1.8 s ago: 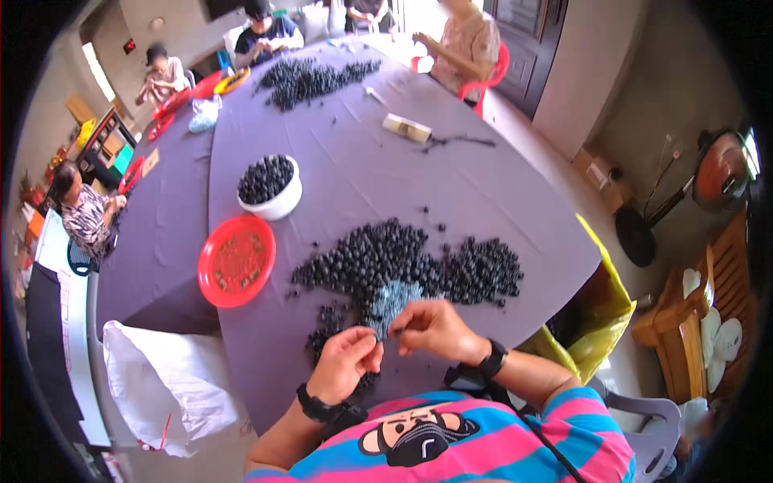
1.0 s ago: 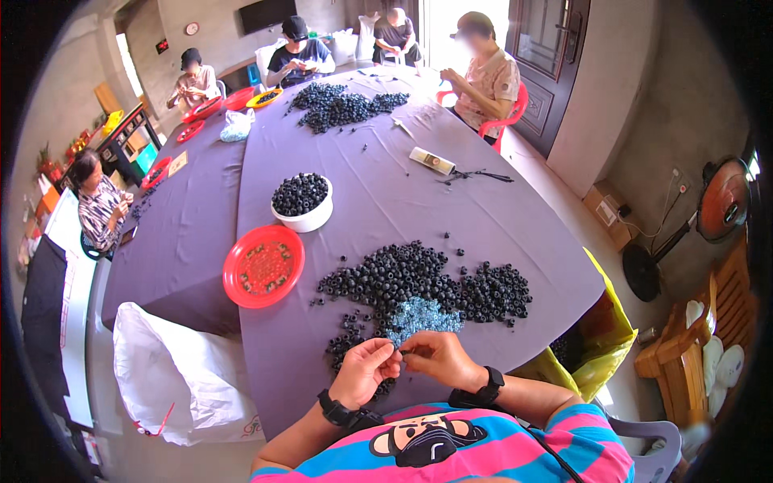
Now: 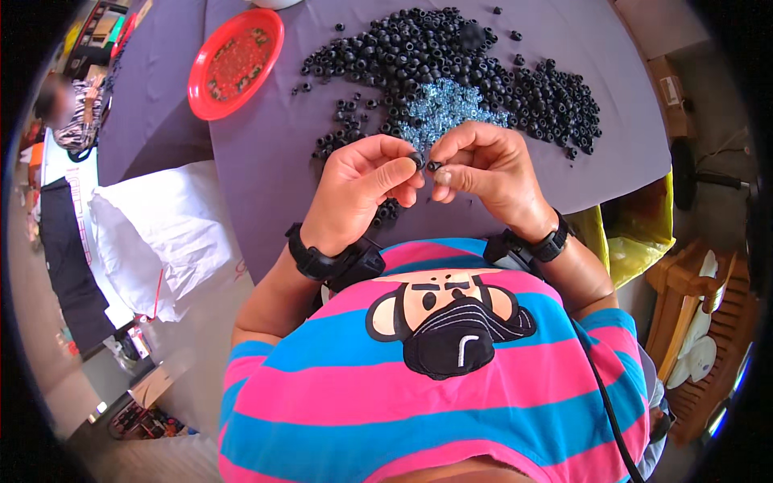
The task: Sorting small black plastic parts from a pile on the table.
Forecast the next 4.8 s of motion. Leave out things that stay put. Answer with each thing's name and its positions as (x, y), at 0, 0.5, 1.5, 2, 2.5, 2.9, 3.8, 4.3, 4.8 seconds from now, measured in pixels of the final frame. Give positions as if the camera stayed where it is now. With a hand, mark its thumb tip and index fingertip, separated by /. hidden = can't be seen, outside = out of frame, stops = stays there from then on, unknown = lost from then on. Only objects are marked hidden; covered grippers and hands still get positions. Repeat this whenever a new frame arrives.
round black plastic shell: (415, 159) (412, 163) (420, 184) (430, 191) (413, 188) (415, 198) (428, 201) (431, 199) (430, 221)
small black plastic ring: (434, 165) (430, 165) (429, 186) hidden hidden hidden hidden hidden hidden
left hand: (404, 158)/(412, 153) (397, 160)/(410, 159) (410, 175)/(418, 182) (422, 186)/(428, 194) (403, 186)/(410, 191) (408, 197)/(416, 197) (417, 197)/(424, 201) (420, 197)/(429, 196) (420, 217)/(430, 216)
right hand: (442, 172)/(440, 157) (437, 177)/(436, 159) (435, 189)/(424, 169) (432, 207)/(425, 190) (579, 331)/(556, 29) unknown

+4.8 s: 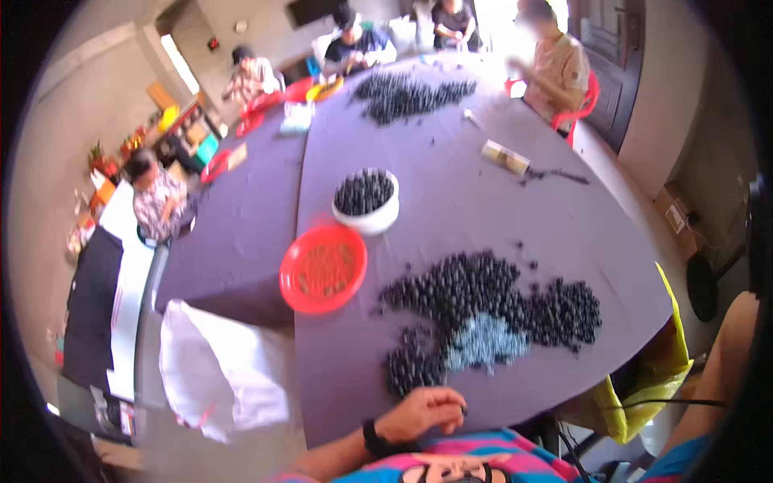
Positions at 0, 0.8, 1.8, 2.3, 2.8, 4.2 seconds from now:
round black plastic shell: (464, 411) (470, 408) (454, 387) (461, 390) (471, 407) hidden
left hand: (456, 408)/(464, 408) (464, 408)/(470, 406) (447, 388)/(455, 390) (454, 386)/(461, 389) (465, 407)/(469, 403) (447, 396)/(444, 387)
right hand: (679, 173)/(652, 88) (614, 215)/(592, 179) (663, 265)/(641, 249) (478, 394)/(469, 369) (470, 418)/(467, 401) (503, 383)/(497, 370)

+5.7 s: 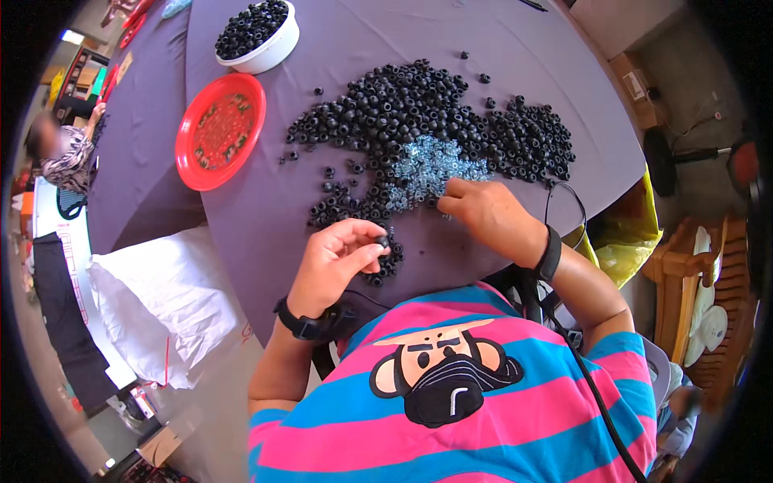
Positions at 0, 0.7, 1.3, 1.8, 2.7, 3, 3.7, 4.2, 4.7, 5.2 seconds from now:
round black plastic shell: (383, 242) (395, 240) (411, 233) (408, 230) (412, 232) (411, 230) (416, 237) (432, 256) (403, 240) (378, 239)
left hand: (375, 248)/(380, 235) (390, 248)/(394, 232) (401, 236)/(409, 231) (393, 229)/(405, 227) (402, 235)/(412, 234) (395, 230)/(409, 231) (402, 231)/(415, 236) (421, 254)/(434, 253) (395, 244)/(407, 243) (367, 241)/(376, 236)
right hand: (461, 212)/(455, 207) (468, 210)/(460, 203) (429, 236)/(430, 221) (426, 235)/(424, 217) (434, 235)/(427, 223) (430, 237)/(424, 226) (426, 242)/(426, 233) (436, 263)/(431, 252) (438, 239)/(426, 219) (268, 30)/outside

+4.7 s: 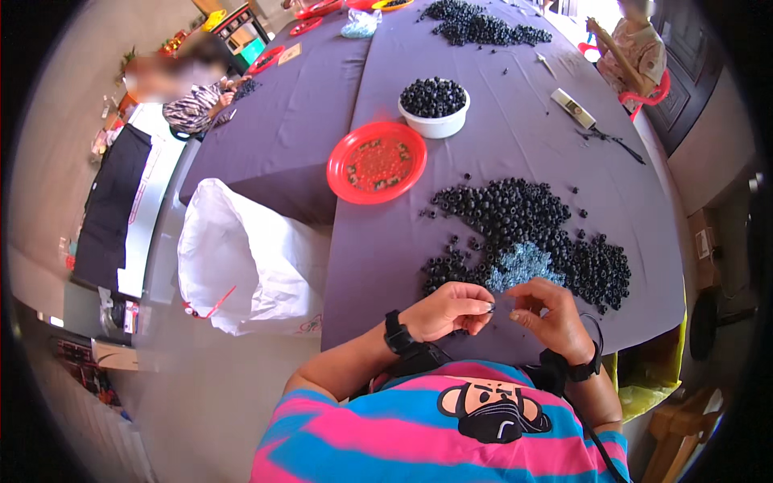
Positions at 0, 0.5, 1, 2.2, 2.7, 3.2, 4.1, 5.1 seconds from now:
round black plastic shell: (490, 308) (474, 300) (479, 307) (472, 302) (467, 296) (467, 291) (449, 288) (466, 290)
left hand: (485, 308)/(492, 311) (466, 298)/(473, 298) (471, 304)/(478, 304) (467, 300)/(475, 303) (461, 293)/(468, 294) (458, 290)/(467, 290) (440, 286)/(448, 284) (456, 286)/(464, 288)
right hand: (514, 316)/(513, 299) (483, 127)/(450, 73) (505, 167)/(467, 109) (562, 282)/(561, 268) (534, 278)/(533, 269) (538, 283)/(535, 276) (498, 291)/(498, 287) (497, 292)/(490, 283)

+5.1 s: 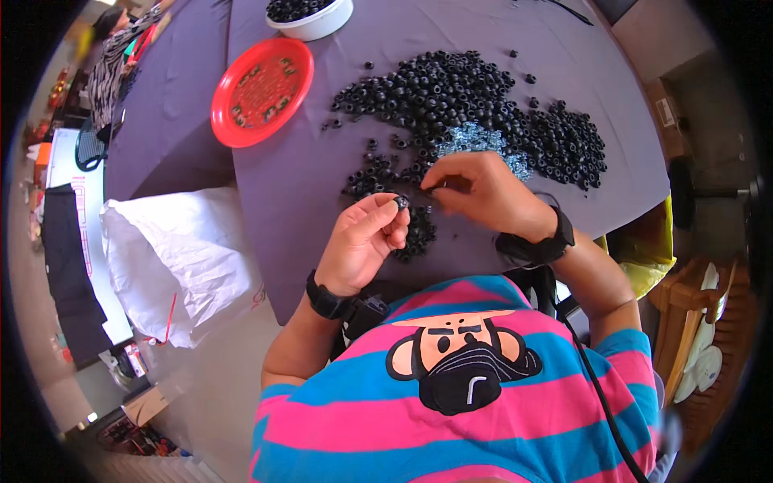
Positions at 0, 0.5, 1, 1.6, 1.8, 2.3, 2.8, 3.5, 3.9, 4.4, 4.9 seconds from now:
round black plastic shell: (401, 203) (442, 207) (433, 206) (441, 216) (440, 217) (441, 225) (459, 242) hidden hidden hidden hidden
small black plastic ring: (429, 191) (458, 209) (459, 208) (454, 218) (454, 220) (451, 227) hidden hidden hidden hidden hidden
round black plastic shell: hidden hidden hidden hidden hidden hidden hidden hidden (393, 141) (392, 187) (424, 224)
left hand: (387, 203)/(398, 201) (431, 206)/(440, 203) (422, 205)/(432, 204) (430, 219)/(437, 211) (430, 220)/(437, 212) (428, 224)/(436, 218) (454, 246)/(456, 245) (399, 160)/(395, 146) (393, 149)/(388, 136) (391, 195)/(390, 185) (415, 229)/(427, 217)
right hand: (442, 194)/(430, 186) (467, 210)/(459, 204) (463, 211)/(460, 203) (458, 226)/(458, 217) (458, 230)/(459, 219) (454, 232)/(455, 223) (463, 262)/(453, 242) (562, 164)/(559, 143) (537, 182)/(534, 165) (488, 216)/(489, 210) (478, 225)/(475, 216)

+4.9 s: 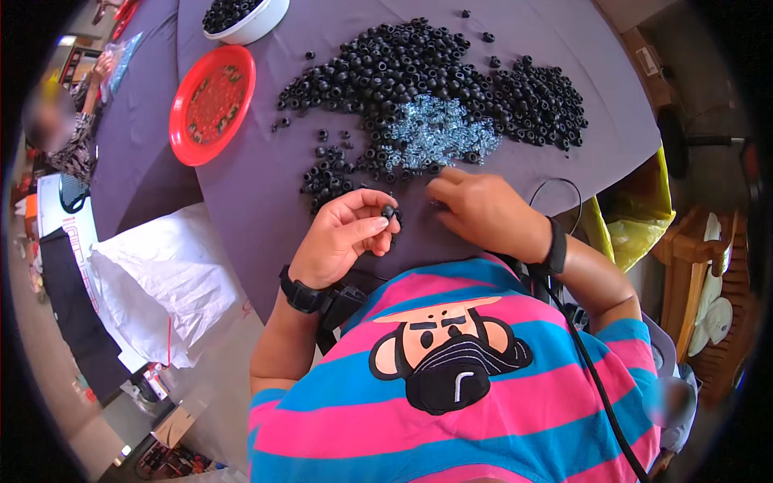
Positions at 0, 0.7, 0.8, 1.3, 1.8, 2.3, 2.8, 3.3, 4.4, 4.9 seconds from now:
round black plastic shell: (388, 213) (387, 210) (382, 211) (393, 212) (413, 218) (413, 227) (390, 218) (394, 212) (409, 214) (407, 236)
small black plastic ring: hidden hidden hidden hidden hidden hidden hidden hidden (416, 213) (411, 234)
left hand: (379, 219)/(390, 204) (374, 213)/(389, 201) (370, 215)/(384, 202) (383, 213)/(395, 199) (400, 222)/(409, 206) (405, 230)/(412, 221) (386, 223)/(388, 218) (391, 218)/(393, 213) (405, 220)/(408, 212) (401, 237)/(410, 232)
right hand: (449, 204)/(444, 195) (445, 184)/(433, 177) (443, 185)/(435, 179) (414, 216)/(398, 202) (425, 224)/(418, 213) (420, 237)/(413, 221) (447, 189)/(437, 180) (451, 192)/(449, 186) (426, 219)/(427, 214) (412, 241)/(407, 231)

